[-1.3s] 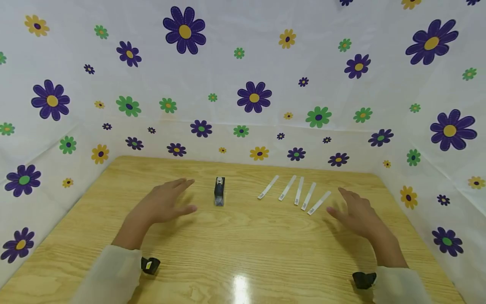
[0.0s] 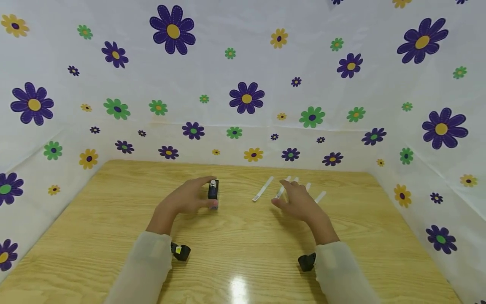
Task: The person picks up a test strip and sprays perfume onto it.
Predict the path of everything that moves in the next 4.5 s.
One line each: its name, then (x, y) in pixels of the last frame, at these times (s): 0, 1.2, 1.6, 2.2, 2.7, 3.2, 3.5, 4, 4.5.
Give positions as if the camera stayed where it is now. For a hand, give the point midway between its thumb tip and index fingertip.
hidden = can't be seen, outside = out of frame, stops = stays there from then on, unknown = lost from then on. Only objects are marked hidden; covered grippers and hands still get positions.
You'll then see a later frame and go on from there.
dark glass perfume bottle: (213, 193) (214, 193) (214, 193) (214, 193) (214, 193) (215, 194) (215, 189) (212, 176) (209, 173)
white paper test strip: (263, 189) (263, 189) (264, 187) (264, 188) (255, 185) (252, 184) (255, 180) (256, 172) (258, 167)
left hand: (219, 188) (220, 189) (221, 189) (220, 189) (219, 188) (221, 189) (221, 184) (220, 174) (217, 165)
right hand: (277, 189) (257, 197) (255, 200) (258, 202) (259, 202) (261, 199) (261, 191) (264, 182) (265, 177)

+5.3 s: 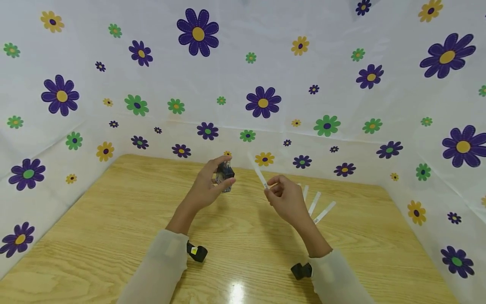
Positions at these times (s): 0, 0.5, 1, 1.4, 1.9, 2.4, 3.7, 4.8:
white paper test strip: (259, 172) (252, 177) (250, 179) (249, 180) (249, 181) (250, 180) (256, 182) (271, 184)
right hand: (266, 187) (261, 191) (260, 192) (259, 193) (259, 194) (259, 193) (264, 191) (278, 189)

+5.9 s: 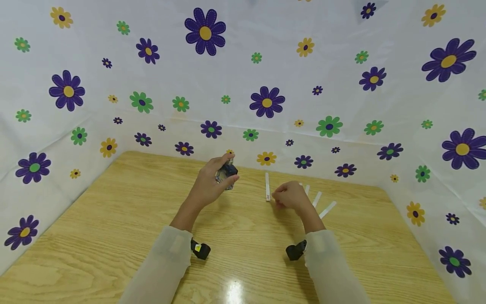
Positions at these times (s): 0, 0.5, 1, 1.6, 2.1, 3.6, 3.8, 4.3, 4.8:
white paper test strip: (327, 211) (327, 211) (327, 211) (322, 213) (327, 207) (331, 195) (325, 191) (301, 184) (279, 180)
right hand: (274, 194) (292, 196) (308, 206) (320, 218) (323, 223) (334, 204) (326, 198) (301, 189) (282, 187)

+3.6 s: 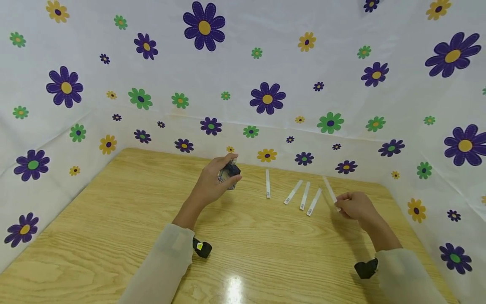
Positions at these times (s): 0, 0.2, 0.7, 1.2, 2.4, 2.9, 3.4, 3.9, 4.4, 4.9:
white paper test strip: (332, 193) (325, 189) (301, 183) (277, 178) (258, 176) (256, 178) (255, 177) (254, 177) (253, 177) (260, 180)
right hand: (334, 201) (326, 195) (302, 187) (282, 185) (264, 185) stops

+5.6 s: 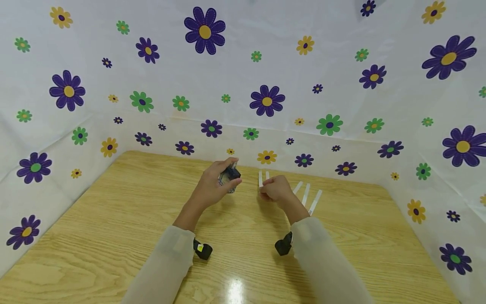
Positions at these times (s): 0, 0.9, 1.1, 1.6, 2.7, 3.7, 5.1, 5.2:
white paper test strip: (315, 203) (315, 203) (315, 203) (315, 202) (317, 201) (278, 189) (251, 184) (251, 184)
right hand: (262, 186) (287, 188) (300, 193) (312, 209) (316, 208) (281, 196) (257, 194) (257, 194)

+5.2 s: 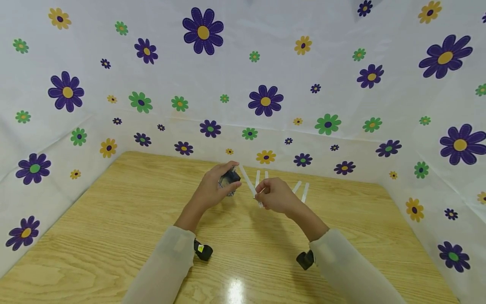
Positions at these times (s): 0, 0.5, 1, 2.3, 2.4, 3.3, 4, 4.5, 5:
right hand: (256, 194) (256, 194) (257, 194) (250, 189) (249, 188) (254, 185) (286, 192) (300, 200) (301, 204)

